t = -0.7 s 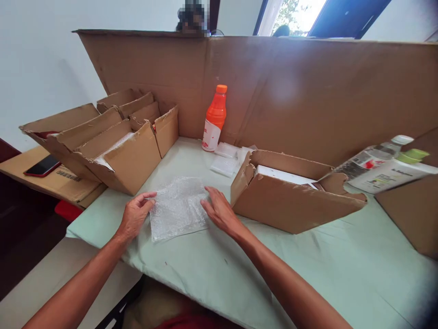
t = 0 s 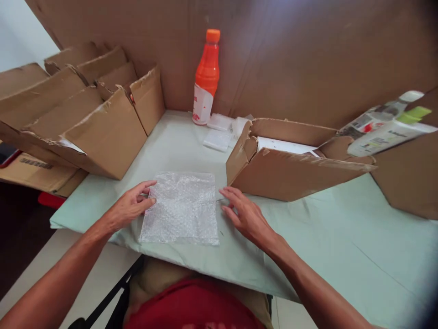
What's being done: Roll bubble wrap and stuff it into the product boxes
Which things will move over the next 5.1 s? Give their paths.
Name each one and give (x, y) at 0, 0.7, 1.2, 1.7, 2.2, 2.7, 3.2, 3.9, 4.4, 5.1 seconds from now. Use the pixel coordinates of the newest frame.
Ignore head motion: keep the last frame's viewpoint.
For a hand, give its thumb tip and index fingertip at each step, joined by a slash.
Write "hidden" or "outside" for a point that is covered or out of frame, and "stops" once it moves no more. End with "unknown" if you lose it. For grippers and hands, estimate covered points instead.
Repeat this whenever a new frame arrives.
wide bubble wrap sheet: (181, 208) (187, 199) (188, 199) (189, 199) (195, 208) (196, 202) (201, 209) (205, 226) (203, 216) (230, 221)
left hand: (157, 199)/(157, 184) (152, 216)/(145, 219) (164, 196)/(160, 197) (160, 194)/(157, 196) (178, 182)/(189, 172) (180, 243)/(195, 217) (185, 217)/(189, 209) (192, 228)/(201, 213) (198, 214)/(200, 200) (239, 232)/(236, 223)
right hand: (227, 207)/(218, 192) (220, 202)/(218, 211) (220, 206)/(216, 189) (216, 198)/(214, 181) (232, 251)/(223, 234) (204, 226)/(196, 226) (223, 228)/(217, 217) (213, 229)/(204, 226) (209, 236)/(207, 220) (243, 242)/(236, 224)

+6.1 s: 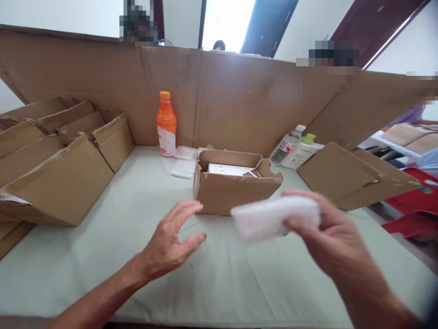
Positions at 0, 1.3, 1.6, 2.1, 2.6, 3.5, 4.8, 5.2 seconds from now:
wide bubble wrap sheet: (274, 218) (206, 173) (205, 174) (205, 173) (205, 173) hidden hidden hidden
open cardboard box with white product: (233, 183) (232, 188) (232, 189) (232, 188) (255, 209) (132, 147) (128, 144) (128, 144)
open cardboard box with white product: (352, 178) (352, 178) (352, 178) (352, 178) (352, 178) hidden (378, 179) (357, 181)
left hand: (202, 233)/(206, 208) (204, 187)/(210, 182) (202, 188)/(208, 176) (199, 207)/(190, 183) (216, 253)/(205, 208) (138, 181)/(130, 169) (177, 214)/(173, 199) (222, 263)/(225, 241)
right hand: (280, 215)/(279, 196) (203, 174)/(205, 174) (201, 175)/(202, 167) (266, 206)/(270, 191) (272, 226)/(271, 218) (142, 178)/(148, 163) (315, 178)/(313, 173) (349, 178)/(357, 187)

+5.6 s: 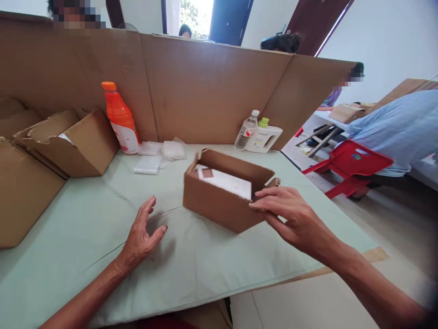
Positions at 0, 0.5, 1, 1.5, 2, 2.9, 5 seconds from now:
open cardboard box with white product: (228, 190) (195, 206) (168, 182) (168, 176) (168, 177) hidden (146, 179)
bubble wrap strip: (174, 150) (174, 150) (174, 150) (174, 150) (173, 147) (220, 174) (233, 229)
left hand: (163, 222)/(156, 198) (155, 246)/(152, 213) (145, 211)/(143, 198) (143, 207)/(140, 197) (142, 208)/(139, 198) unknown
right hand: (260, 211)/(251, 207) (234, 214)/(227, 210) (203, 194)/(198, 191) (178, 156)/(176, 148) (181, 149)/(181, 146) (206, 207)/(206, 194) (247, 233)/(246, 229)

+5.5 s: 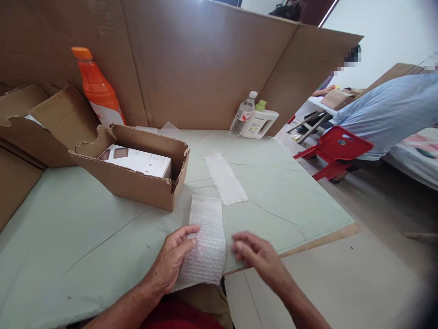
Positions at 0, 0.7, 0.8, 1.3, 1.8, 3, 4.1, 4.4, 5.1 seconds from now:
bubble wrap strip: (205, 239) (188, 248) (191, 249) (216, 229) (223, 205) (220, 205) (222, 188) (220, 200) (216, 200)
bubble wrap strip: (224, 178) (224, 178) (224, 178) (224, 178) (224, 178) (223, 190) (224, 180) (222, 193) (217, 195)
left hand: (200, 235)/(200, 228) (186, 248)/(190, 241) (187, 254)/(191, 247) (203, 262)/(206, 248) (212, 233)/(211, 219) (192, 211)/(206, 198) (209, 199)/(214, 183) (205, 222)/(218, 201) (205, 208)/(206, 193)
right hand: (236, 238)/(232, 237) (231, 210)/(230, 206) (229, 217)/(226, 222) (225, 198)/(223, 194) (229, 192)/(233, 180) (238, 235)/(233, 235) (230, 207)/(225, 208) (232, 218)/(228, 221) (227, 218)/(217, 210)

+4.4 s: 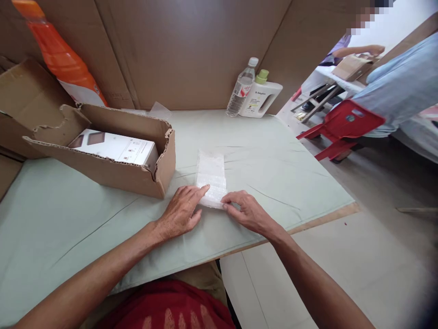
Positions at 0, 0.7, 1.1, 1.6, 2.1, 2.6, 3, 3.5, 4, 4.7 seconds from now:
open cardboard box with white product: (113, 152) (113, 152) (113, 152) (113, 152) (113, 152) (113, 152) (113, 152) (113, 152) (101, 154) (89, 154)
bubble wrap strip: (211, 186) (207, 186) (207, 202) (206, 192) (194, 216) (194, 217) (193, 226) (230, 151) (157, 150) (153, 158)
bubble wrap strip: (211, 178) (207, 180) (207, 197) (206, 192) (194, 216) (193, 217) (191, 227) (228, 151) (155, 151) (153, 158)
left hand: (197, 209)/(210, 187) (197, 195)/(198, 179) (194, 213)/(203, 194) (194, 200)/(189, 183) (193, 222)/(192, 204) (187, 230)/(183, 194) (181, 240)/(186, 205) (113, 211)/(79, 179) (90, 169)/(75, 133) (98, 172)/(82, 140)
right hand: (225, 203)/(221, 206) (220, 203)/(209, 196) (222, 213)/(212, 206) (216, 205)/(209, 197) (205, 221)/(199, 215) (197, 217)/(194, 211) (200, 232)/(190, 225) (217, 165)/(218, 147) (162, 143)/(157, 156) (163, 152)/(162, 162)

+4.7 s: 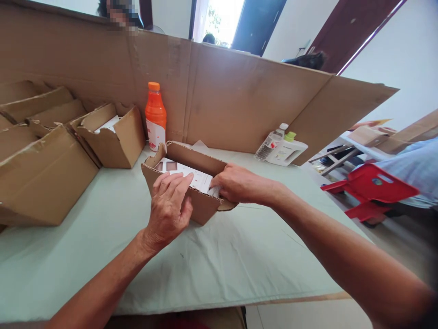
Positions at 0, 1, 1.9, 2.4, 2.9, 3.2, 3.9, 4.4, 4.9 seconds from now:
open cardboard box with white product: (190, 183) (221, 204) (66, 176) stops
bubble wrap strip: (214, 190) (249, 205) (249, 205) hidden hidden hidden hidden hidden hidden
bubble wrap strip: (214, 190) (249, 205) (249, 205) hidden hidden hidden hidden hidden hidden
small folded bubble wrap piece: hidden (171, 163) (171, 163) (171, 163) (171, 163) (171, 163) (172, 159) (189, 186) (182, 154)
left hand: (186, 196)/(196, 175) (175, 237)/(172, 216) (97, 241)/(80, 218) (93, 244)/(94, 225) (165, 208)/(171, 198) (186, 203)/(190, 195) (182, 199)/(186, 191) (176, 194)/(179, 183) (168, 185)/(163, 175)
right hand: (224, 188)/(221, 195) (237, 227)/(242, 224) (123, 200)/(121, 180) (116, 210)/(117, 192) outside/(112, 314) (143, 316)/(131, 312) (180, 159)/(183, 154) (203, 203)/(197, 190) (184, 157)/(186, 162)

